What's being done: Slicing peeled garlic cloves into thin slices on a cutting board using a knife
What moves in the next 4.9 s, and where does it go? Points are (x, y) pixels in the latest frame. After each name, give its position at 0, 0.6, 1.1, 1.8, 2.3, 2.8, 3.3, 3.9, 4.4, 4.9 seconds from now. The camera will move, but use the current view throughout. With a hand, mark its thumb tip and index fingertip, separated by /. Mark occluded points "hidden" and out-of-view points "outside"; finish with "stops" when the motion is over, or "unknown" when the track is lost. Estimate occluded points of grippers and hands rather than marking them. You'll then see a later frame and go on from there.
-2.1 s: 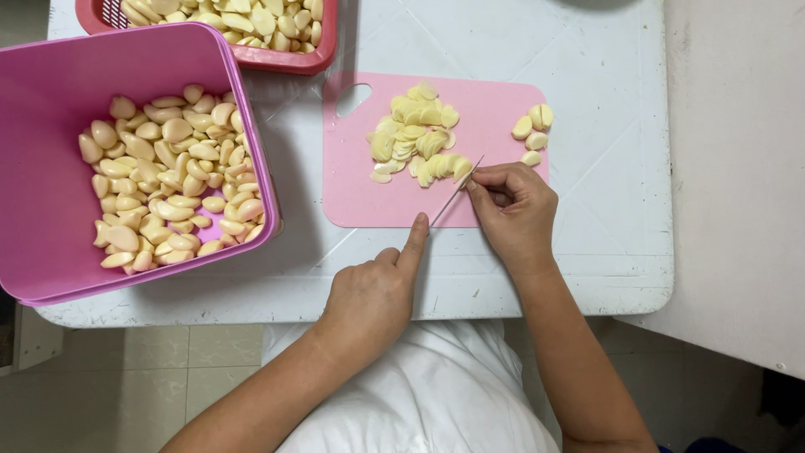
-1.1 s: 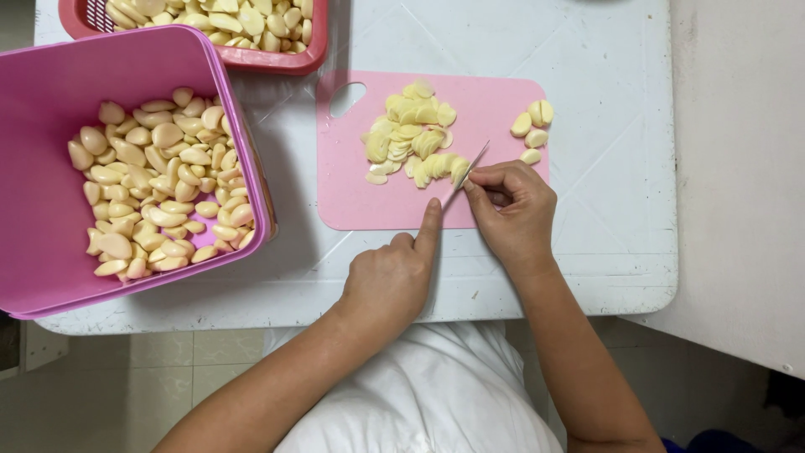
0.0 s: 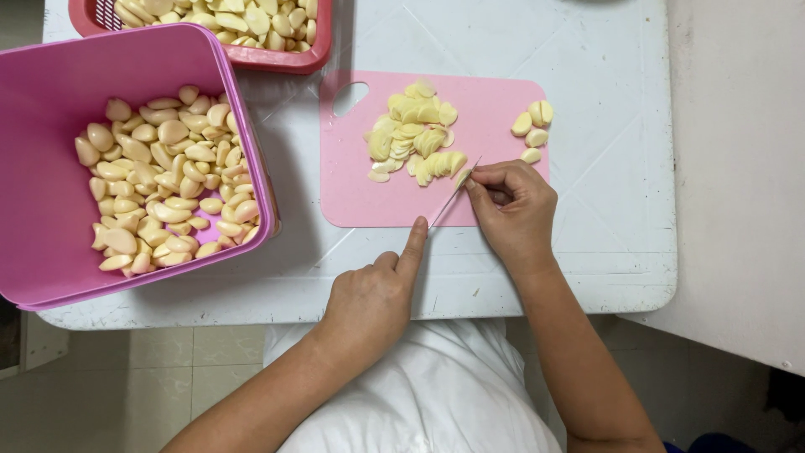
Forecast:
small knife with dark handle: (440, 214) (443, 209) (455, 193) (428, 201) (412, 216) (418, 214) (418, 214) (418, 212) (421, 211) (426, 216)
partly sliced garlic piece: (464, 179) (462, 178) (465, 180) (465, 189) (311, 16) hidden hidden hidden hidden hidden
peeled garlic clove: (522, 125) (522, 125) (522, 125) (522, 125) (522, 125) (517, 127) (503, 152) (478, 178) (466, 180) (461, 183)
left hand: (392, 278)/(417, 220) (401, 273)/(424, 214) (415, 256)/(434, 203) (385, 256)/(407, 203) (394, 244)/(398, 196) (389, 248)/(399, 205) (392, 248)/(401, 204) (394, 247)/(401, 203) (395, 246)/(405, 205) (396, 254)/(409, 214)
right hand: (469, 182)/(475, 176) (469, 181)/(474, 175) (467, 181)/(474, 176) (459, 187)/(472, 180) (314, 29)/outside (525, 134)/(517, 113) (515, 143)/(500, 128) (480, 192)/(478, 162) (463, 193)/(471, 166) (461, 194)/(471, 170)

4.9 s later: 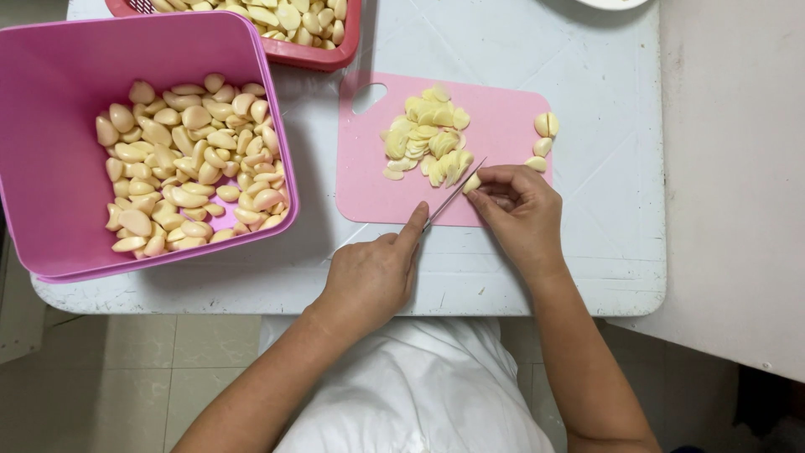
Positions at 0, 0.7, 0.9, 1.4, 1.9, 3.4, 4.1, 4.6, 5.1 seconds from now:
left hand: (410, 248)/(422, 210) (410, 259)/(424, 214) (405, 265)/(424, 218) stops

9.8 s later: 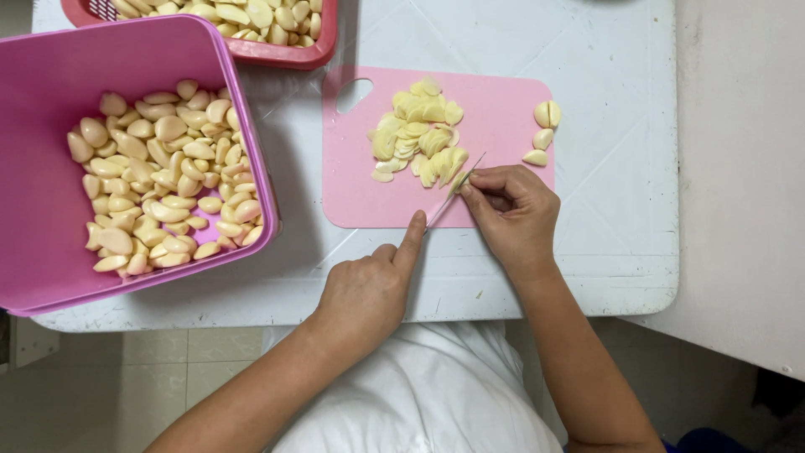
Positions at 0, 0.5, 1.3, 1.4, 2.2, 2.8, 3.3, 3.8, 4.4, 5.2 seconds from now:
small knife with dark handle: (436, 215) (440, 210) (436, 216) (435, 217) (439, 214) (449, 199) (428, 214) (431, 221) (436, 218) (441, 209)
left hand: (391, 272)/(417, 216) (395, 266)/(421, 210) (392, 271)/(415, 215) (392, 272)/(414, 216) (394, 270)/(420, 215) (407, 257)/(429, 201) (388, 271)/(407, 213) (385, 278)/(409, 222) (392, 275)/(416, 219) (398, 268)/(419, 213)

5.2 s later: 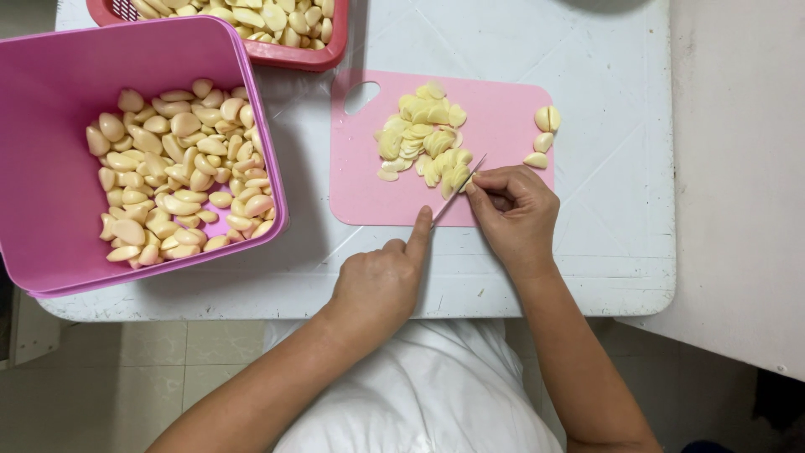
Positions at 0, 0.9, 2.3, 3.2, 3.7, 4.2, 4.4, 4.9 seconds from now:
small knife with dark handle: (444, 208) (436, 224) (443, 211) (437, 222) (442, 216) (450, 207) (454, 199) (447, 206)
left hand: (402, 266)/(423, 211) (394, 281)/(415, 224) (399, 267)/(424, 212) (395, 276)/(417, 222) (399, 269)/(422, 215) (404, 262)/(429, 209) (409, 256)/(432, 203) (401, 263)/(426, 209)

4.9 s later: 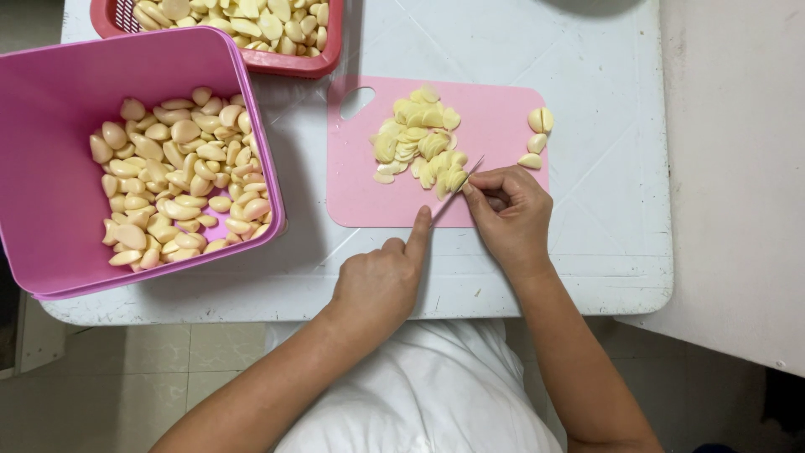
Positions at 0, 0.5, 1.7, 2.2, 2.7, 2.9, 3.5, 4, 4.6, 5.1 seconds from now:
small knife with dark handle: (443, 208) (436, 215) (436, 220) (443, 211) (448, 202) (450, 198) (436, 210) (431, 221) (397, 197) (405, 196)
peeled garlic clove: (463, 184) (463, 185) (464, 185) (464, 185) (464, 184) (464, 184) (461, 187) (497, 169) (386, 50) hidden
left hand: (398, 265)/(422, 211) (399, 268)/(418, 215) (400, 274)/(417, 221) (402, 266)/(423, 212) (406, 259)/(427, 206) (409, 253)/(430, 201) (395, 259)/(417, 208) (402, 237)/(417, 210) (382, 232)/(370, 171) (391, 233)/(375, 173)
right hand: (467, 186)/(473, 182) (469, 186)/(474, 183) (470, 185)/(474, 183) (470, 184)/(474, 182) (469, 185)/(474, 181) (469, 185)/(474, 182) (458, 190)/(471, 177) (503, 171)/(513, 159) (383, 60)/(401, 24) (541, 42)/(533, 32)

